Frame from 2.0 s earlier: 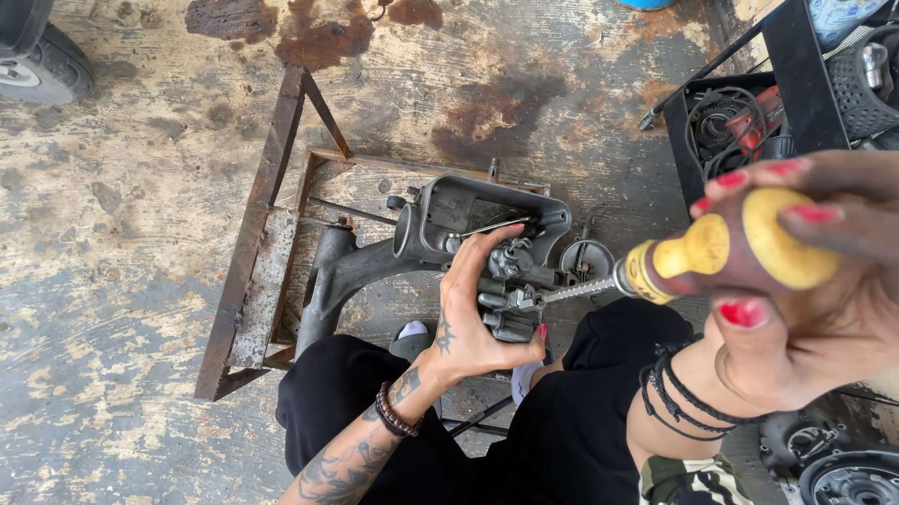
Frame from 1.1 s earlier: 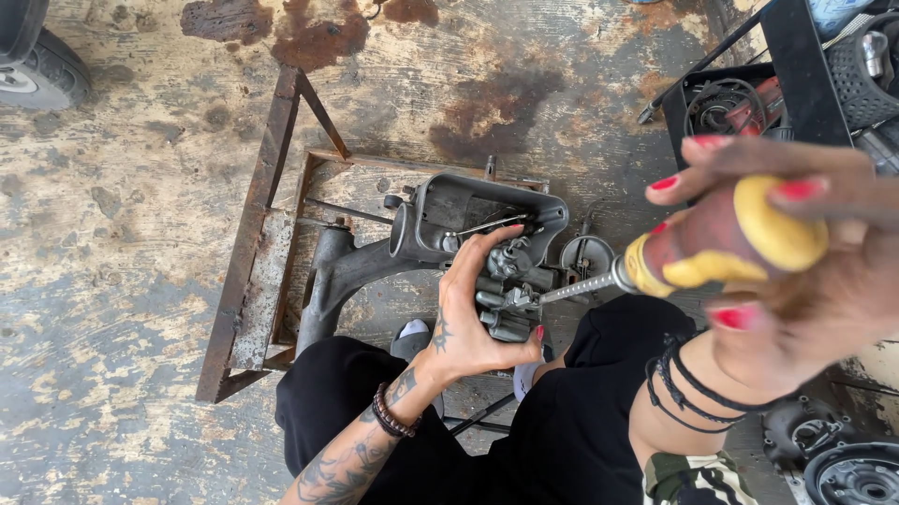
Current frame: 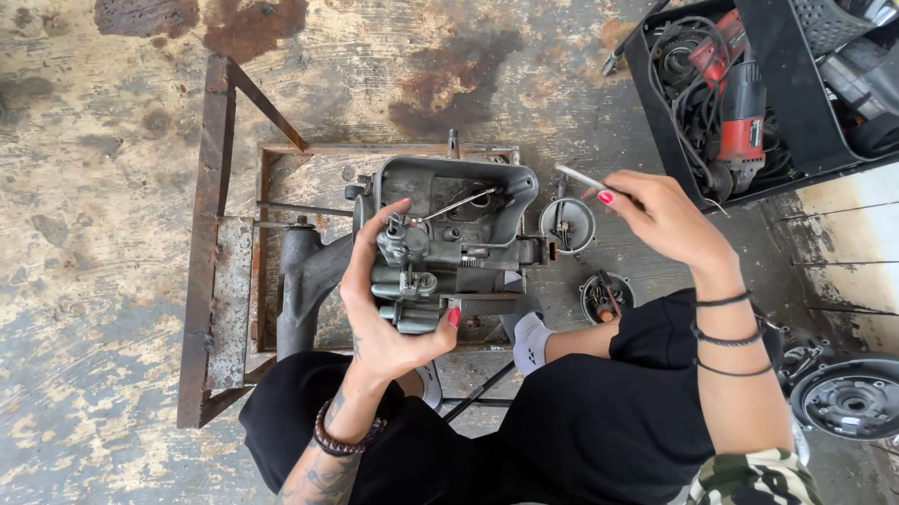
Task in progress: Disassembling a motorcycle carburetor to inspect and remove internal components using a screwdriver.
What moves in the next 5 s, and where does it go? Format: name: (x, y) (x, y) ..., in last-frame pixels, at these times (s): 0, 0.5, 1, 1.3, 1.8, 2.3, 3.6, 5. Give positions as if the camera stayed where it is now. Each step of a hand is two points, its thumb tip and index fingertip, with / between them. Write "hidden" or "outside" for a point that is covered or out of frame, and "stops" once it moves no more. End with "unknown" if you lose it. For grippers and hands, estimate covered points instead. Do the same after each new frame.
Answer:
gray metal carburetor: (412, 278) (412, 279) (409, 281) (411, 281) (410, 285) (417, 283) (414, 285) (491, 269)
yellow and maroon screwdriver: (612, 192) (589, 186) (592, 187) (595, 196) (595, 198) (600, 200) (619, 193) (731, 175)
left hand: (446, 312)/(405, 206) (446, 314)/(409, 211) (446, 314)/(406, 211) (447, 313)/(408, 213) (449, 319)/(409, 216) (453, 318)/(415, 214) (450, 315)/(406, 214) (530, 310)/(494, 197)
right hand: (605, 192)/(598, 205) (573, 185)/(591, 201) (575, 186)/(603, 209) (581, 192)/(617, 216) (580, 196)/(616, 221) (581, 200)/(621, 226) (632, 179)/(601, 169) (865, 173)/(778, 102)

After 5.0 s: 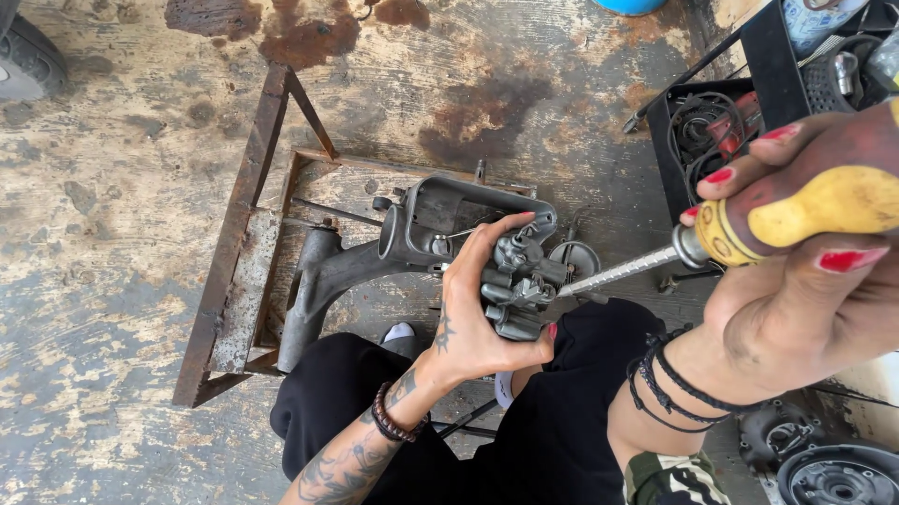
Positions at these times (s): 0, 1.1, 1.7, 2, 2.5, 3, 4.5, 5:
yellow and maroon screwdriver: (751, 224) (724, 218) (722, 225) (718, 229) (707, 221) (711, 223) stops
right hand: (865, 231)/(796, 171) (828, 229)/(759, 173) (824, 236)/(755, 172) (820, 245)/(753, 178) (740, 234)/(788, 139) (760, 278)/(837, 135) (810, 244)/(816, 139) (839, 247)/(832, 126)

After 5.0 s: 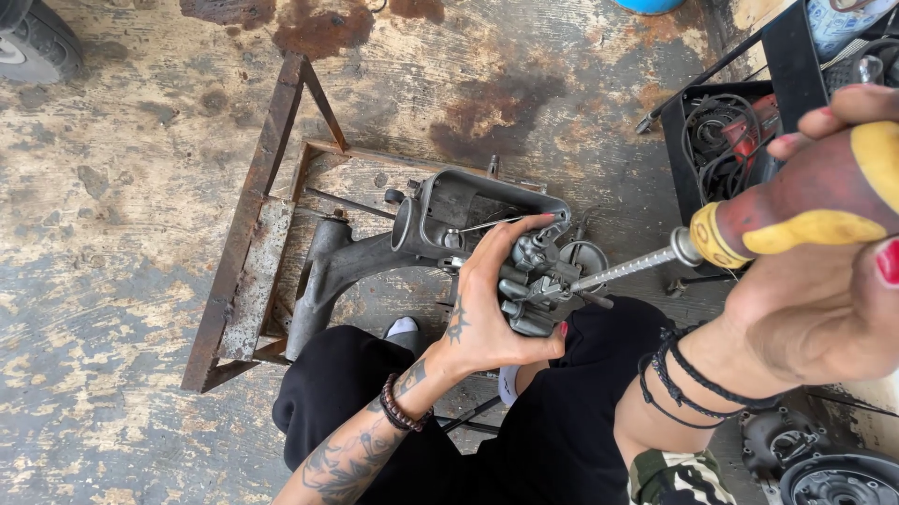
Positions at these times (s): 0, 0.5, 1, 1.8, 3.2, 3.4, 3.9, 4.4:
gray metal carburetor: (535, 281) (537, 281) (537, 281) (537, 281) (537, 281) (537, 282) (534, 279) (514, 274)
yellow and maroon screwdriver: (742, 227) (743, 228) (737, 234) (742, 241) (742, 223) (737, 215) (752, 218) (815, 212)
left hand: (567, 328)/(549, 220) (565, 326)/(551, 221) (564, 328)/(549, 222) (563, 327)/(549, 220) (565, 328)/(549, 220) (564, 327)/(550, 221) (559, 325)/(547, 217) (541, 317)/(527, 206)
right hand: (879, 250)/(874, 127) (841, 265)/(867, 130) (824, 247)/(872, 135) (783, 244)/(840, 145) (819, 225)/(823, 156) (866, 234)/(854, 122) (882, 237)/(784, 177) outside/(884, 133)

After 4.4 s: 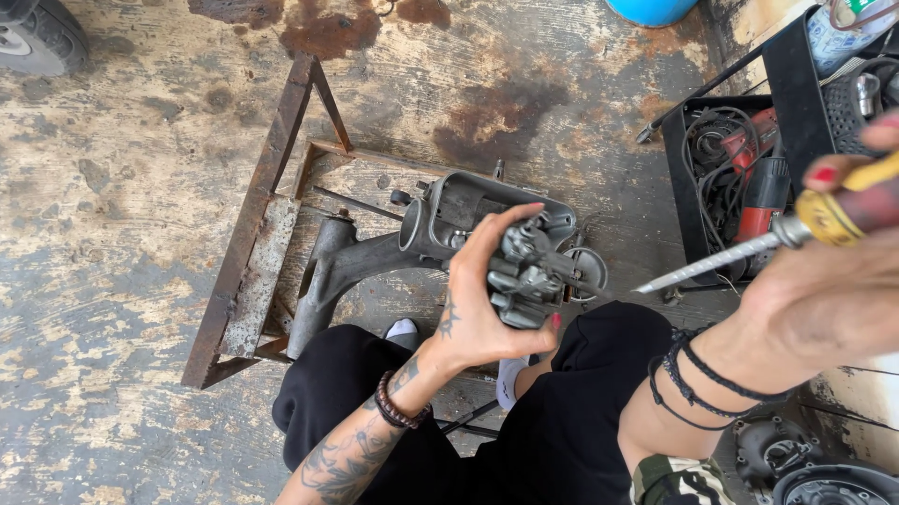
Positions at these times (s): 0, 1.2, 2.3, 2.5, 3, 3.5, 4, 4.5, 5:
gray metal carburetor: (525, 275) (429, 237) (449, 244) (463, 245) (479, 254) (484, 254) stops
yellow and maroon screwdriver: (822, 220) (476, 187) hidden hidden hidden hidden hidden hidden hidden
left hand: (551, 317)/(540, 208) (461, 267)/(407, 172) (478, 275)/(435, 178) (492, 281)/(455, 180) (507, 288)/(478, 187) (512, 294)/(486, 191) (515, 299)/(487, 193) stops
right hand: outside/(889, 146) (470, 203)/(469, 171) (529, 181)/(521, 168) (515, 234)/(520, 215) (506, 252)/(512, 246) (510, 258)/(516, 249) (513, 259)/(517, 248) (518, 259)/(522, 254) (513, 265)/(521, 251)

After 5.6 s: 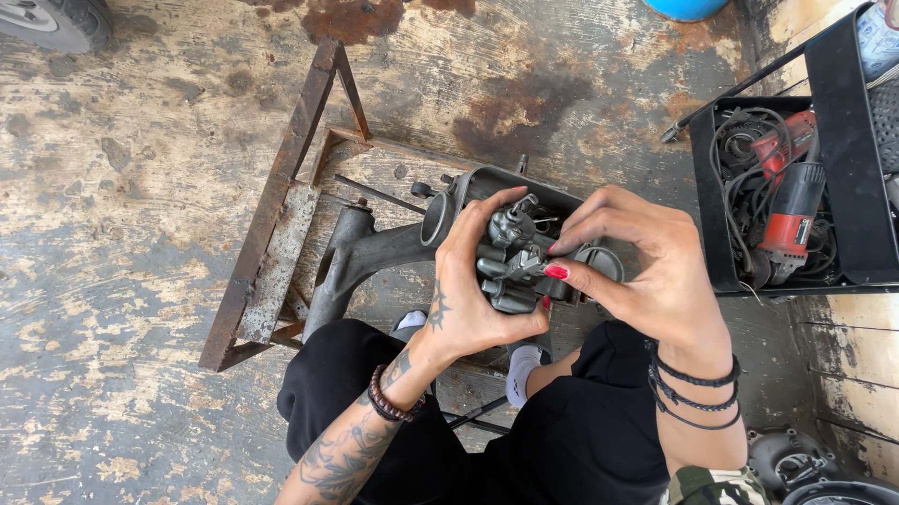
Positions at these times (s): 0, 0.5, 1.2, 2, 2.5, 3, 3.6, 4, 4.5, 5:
gray metal carburetor: (514, 258) (517, 259) (516, 260) (517, 259) (518, 260) (516, 260) (517, 263) (518, 273) stops
small carburetor screw: hidden hidden (549, 262) (549, 262) (551, 263) (550, 261) (550, 265) (553, 287) stops
left hand: (540, 306)/(523, 195) (542, 308)/(526, 195) (545, 309)/(525, 195) (548, 310)/(525, 196) (549, 311)/(527, 196) (552, 309)/(525, 195) (555, 312)/(528, 196) (558, 324)/(529, 203) (560, 325)/(529, 206) (562, 332)/(531, 205)
right hand: (549, 262)/(558, 255) (550, 266)/(557, 255) (552, 268)/(553, 249) (557, 271)/(555, 248) (558, 269)/(557, 253) (558, 268)/(551, 247) (555, 271)/(557, 261) (559, 294)/(567, 279) (566, 300)/(558, 285) (569, 299)/(559, 290)

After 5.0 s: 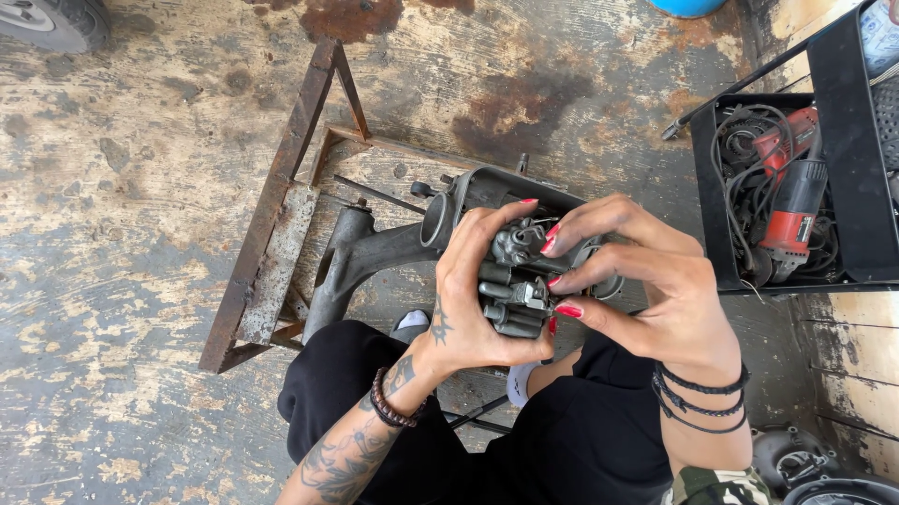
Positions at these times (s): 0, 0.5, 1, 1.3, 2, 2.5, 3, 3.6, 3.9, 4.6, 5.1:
right hand: (568, 302)/(559, 292) (569, 298)/(557, 286) (566, 300)/(561, 291) (559, 301)/(564, 277) (567, 291)/(557, 278) (561, 290)/(576, 241) (556, 303)/(580, 226) (562, 301)/(589, 223) (558, 306)/(585, 230) (555, 303)/(589, 229) (559, 293)/(592, 246)

